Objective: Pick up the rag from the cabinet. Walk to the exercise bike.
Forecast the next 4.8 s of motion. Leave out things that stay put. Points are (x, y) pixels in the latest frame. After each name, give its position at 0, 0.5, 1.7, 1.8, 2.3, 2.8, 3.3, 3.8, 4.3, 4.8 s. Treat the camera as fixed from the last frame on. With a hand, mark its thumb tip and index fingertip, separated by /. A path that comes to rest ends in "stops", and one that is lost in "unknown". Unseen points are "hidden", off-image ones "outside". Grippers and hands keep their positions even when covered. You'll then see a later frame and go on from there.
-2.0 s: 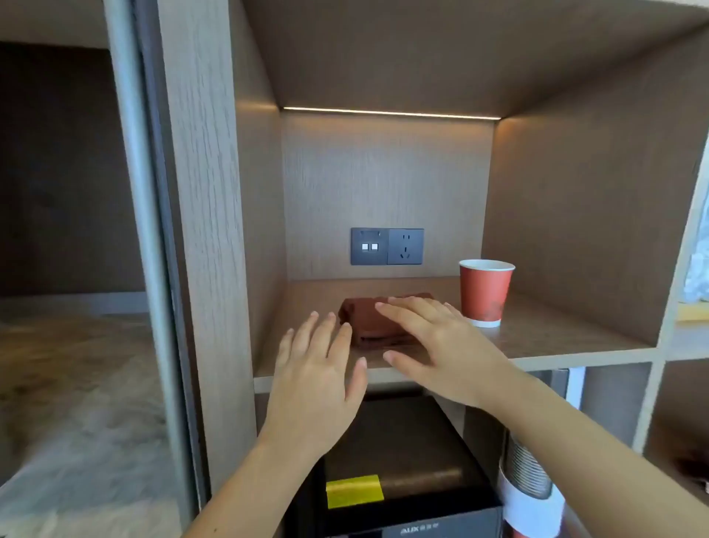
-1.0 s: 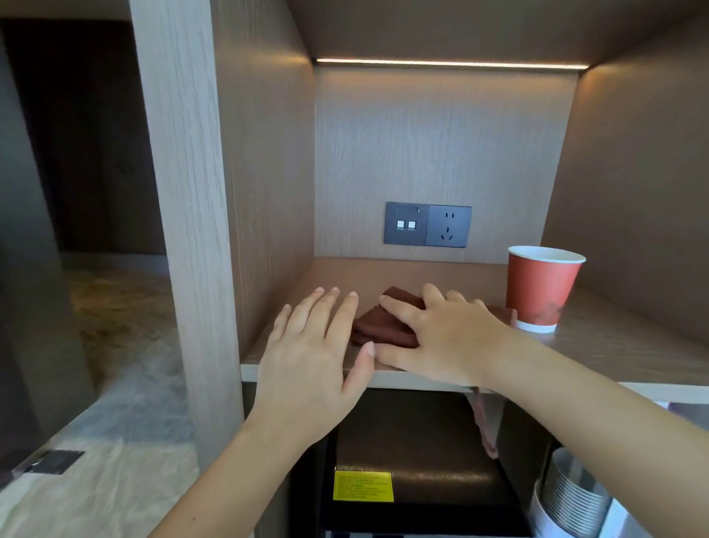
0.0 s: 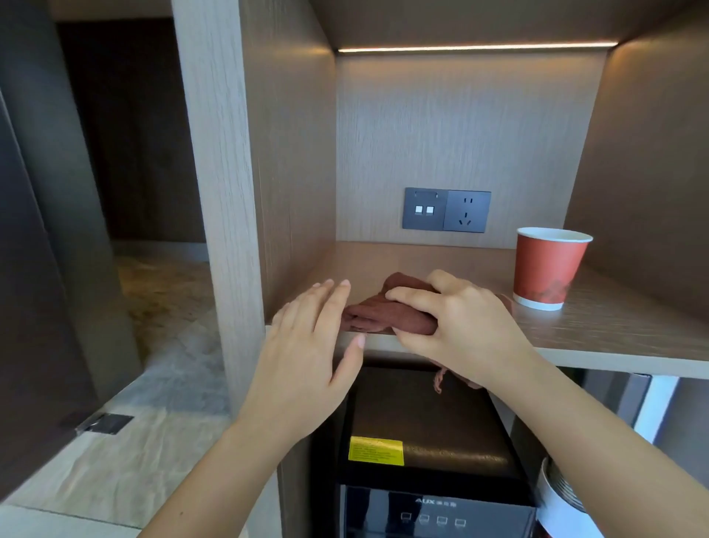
brown rag: (401, 313) (337, 338) hidden hidden hidden hidden hidden hidden hidden hidden
left hand: (359, 332)/(345, 285) (233, 401)/(208, 348) unknown
right hand: (393, 328)/(385, 296) (318, 348)/(309, 306) unknown

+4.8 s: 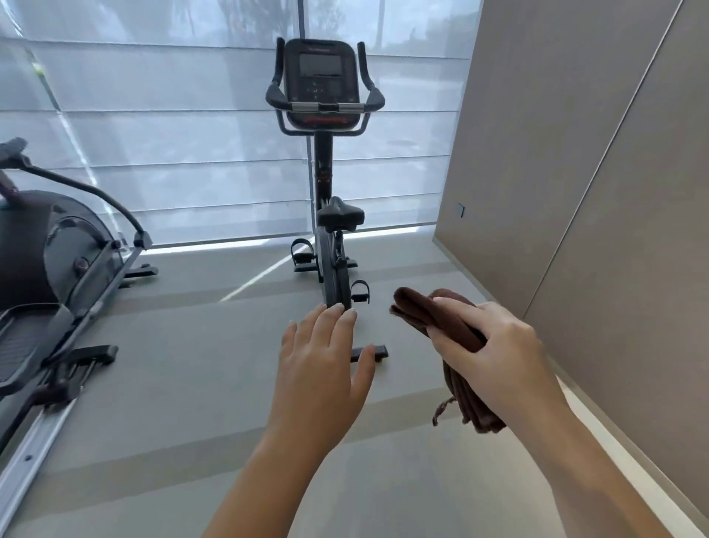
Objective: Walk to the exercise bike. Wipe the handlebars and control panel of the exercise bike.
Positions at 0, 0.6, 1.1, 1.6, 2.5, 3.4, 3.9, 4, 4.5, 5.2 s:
brown rag: (451, 326) (358, 193) (272, 157) (254, 130) (268, 96) (267, 80) (273, 75) (278, 67) (282, 61) (280, 60)
left hand: (364, 348)/(348, 318) (321, 211)/(312, 204) (246, 176)/(243, 170) (230, 145)/(229, 145) (253, 106)/(254, 103) (261, 85)/(266, 83) (267, 75)/(270, 72) (268, 73)/(272, 68) (275, 75)/(278, 64) (274, 74)/(277, 64)
right hand: (428, 330)/(425, 297) (348, 194)/(345, 184) (262, 157)/(264, 150) (246, 130)/(247, 124) (262, 96)/(266, 91) (260, 79)/(269, 74) (268, 76)/(273, 68) (272, 67)/(278, 59) (277, 60)/(281, 56) (275, 59)/(279, 50)

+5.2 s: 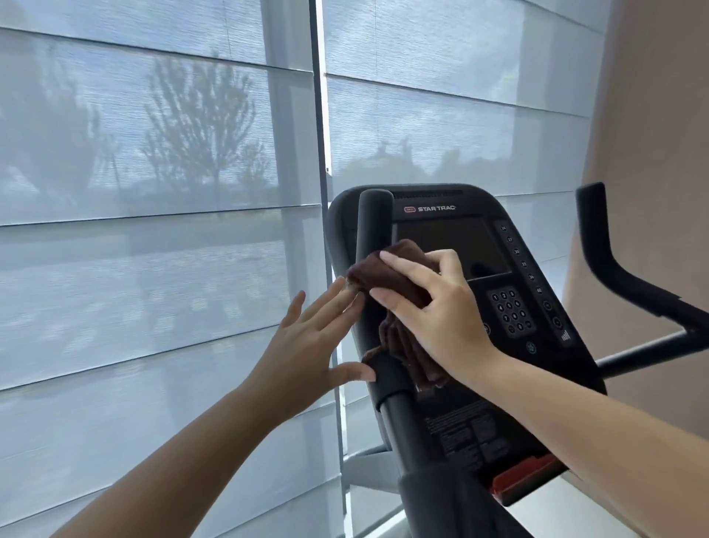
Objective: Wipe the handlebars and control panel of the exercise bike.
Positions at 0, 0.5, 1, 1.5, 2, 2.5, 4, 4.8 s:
brown rag: (401, 286) (410, 340) (384, 335) (366, 318) (349, 278) (344, 254) (355, 277) (338, 301)
left hand: (384, 364)/(364, 293) (378, 368)/(365, 301) (365, 366)/(369, 302) (342, 352)/(357, 309) (360, 310)/(378, 290) (359, 288)/(376, 283) (355, 286)/(369, 278) (354, 288)/(372, 277)
right hand: (374, 287)/(384, 245) (389, 352)/(382, 299) (362, 345)/(360, 306) (343, 311)/(366, 271) (335, 279)/(362, 238) (331, 247)/(358, 228) (363, 275)/(361, 244) (349, 303)/(347, 262)

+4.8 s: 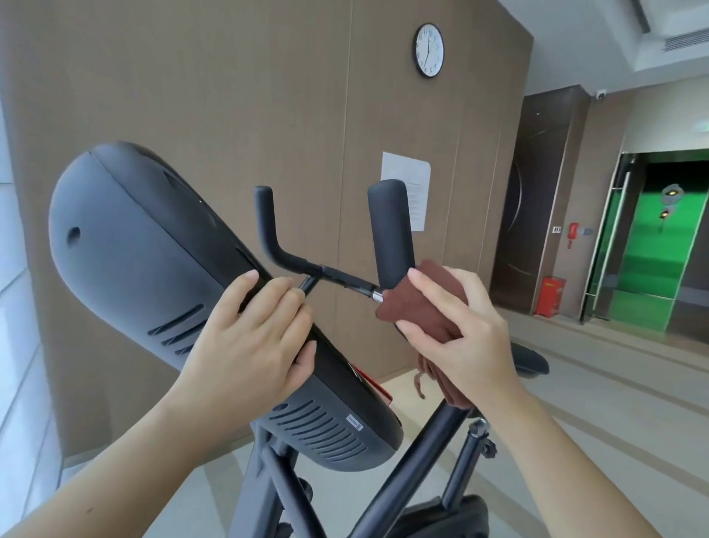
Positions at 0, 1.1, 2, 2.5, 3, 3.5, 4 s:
brown rag: (423, 311) (455, 272) (448, 305) (430, 273) (415, 246) (410, 252) (416, 240)
left hand: (304, 325)/(288, 304) (427, 320)/(386, 226) (427, 304)/(380, 222) (431, 312)/(384, 220) (428, 308)/(387, 226) (425, 319)/(399, 223) (416, 322)/(397, 225)
right hand: (398, 317)/(413, 264) (436, 280)/(430, 227) (429, 325)/(416, 275) (417, 281)/(408, 226) (417, 232)/(400, 182) (414, 226)/(393, 184) (423, 213)/(400, 174)

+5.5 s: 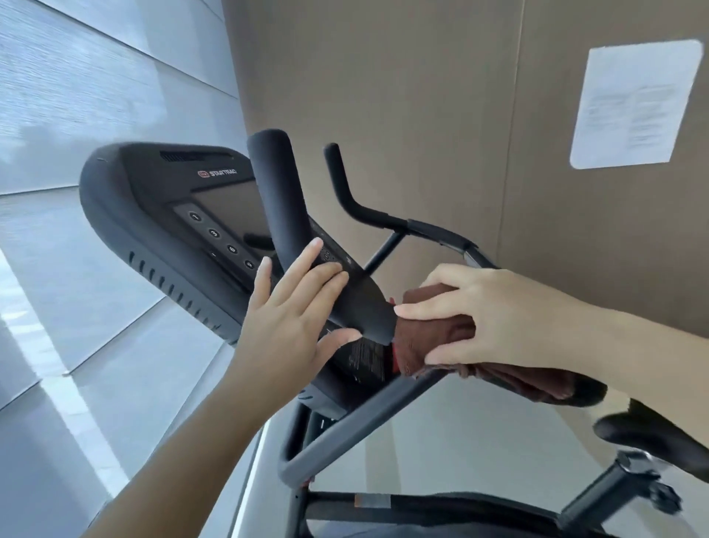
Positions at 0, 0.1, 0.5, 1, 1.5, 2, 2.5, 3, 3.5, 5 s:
brown rag: hidden (429, 330) (529, 337) (526, 343) (504, 333) (527, 345) (518, 325) (502, 335) (497, 334) (542, 320)
left hand: (359, 324)/(338, 280) (369, 329)/(347, 286) (382, 334)/(360, 294) (458, 339)/(437, 320) (486, 343)/(443, 321) (494, 350)/(443, 321) (481, 351)/(442, 321) (460, 348)/(432, 322) (449, 344)/(433, 322) (520, 359)/(434, 326)

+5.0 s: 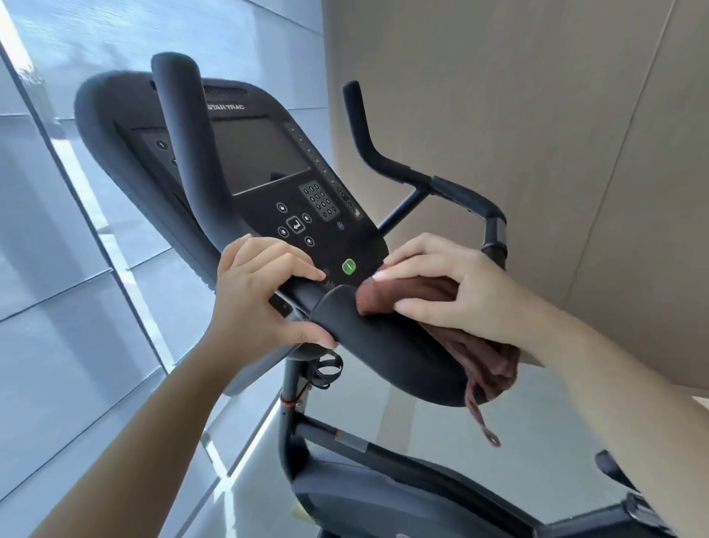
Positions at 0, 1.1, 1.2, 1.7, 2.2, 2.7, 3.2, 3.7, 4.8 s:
brown rag: (427, 297) (458, 312) (476, 318) (470, 329) (551, 356) (497, 312) (499, 315) (500, 308) (494, 301)
left hand: (353, 328)/(322, 281) (474, 384)/(413, 328) (476, 382)/(412, 326) (470, 369)/(402, 331) (467, 374)/(405, 339) (495, 347)/(448, 325) (497, 340)/(454, 322) (498, 339)/(458, 321) (508, 334)/(463, 320)
right hand: (395, 307)/(373, 280) (449, 327)/(423, 307) (463, 335)/(438, 314) (463, 338)/(443, 318) (534, 358)/(516, 328) (489, 301)/(468, 299) (489, 295)/(472, 305) (486, 320)/(451, 310) (511, 284)/(473, 280)

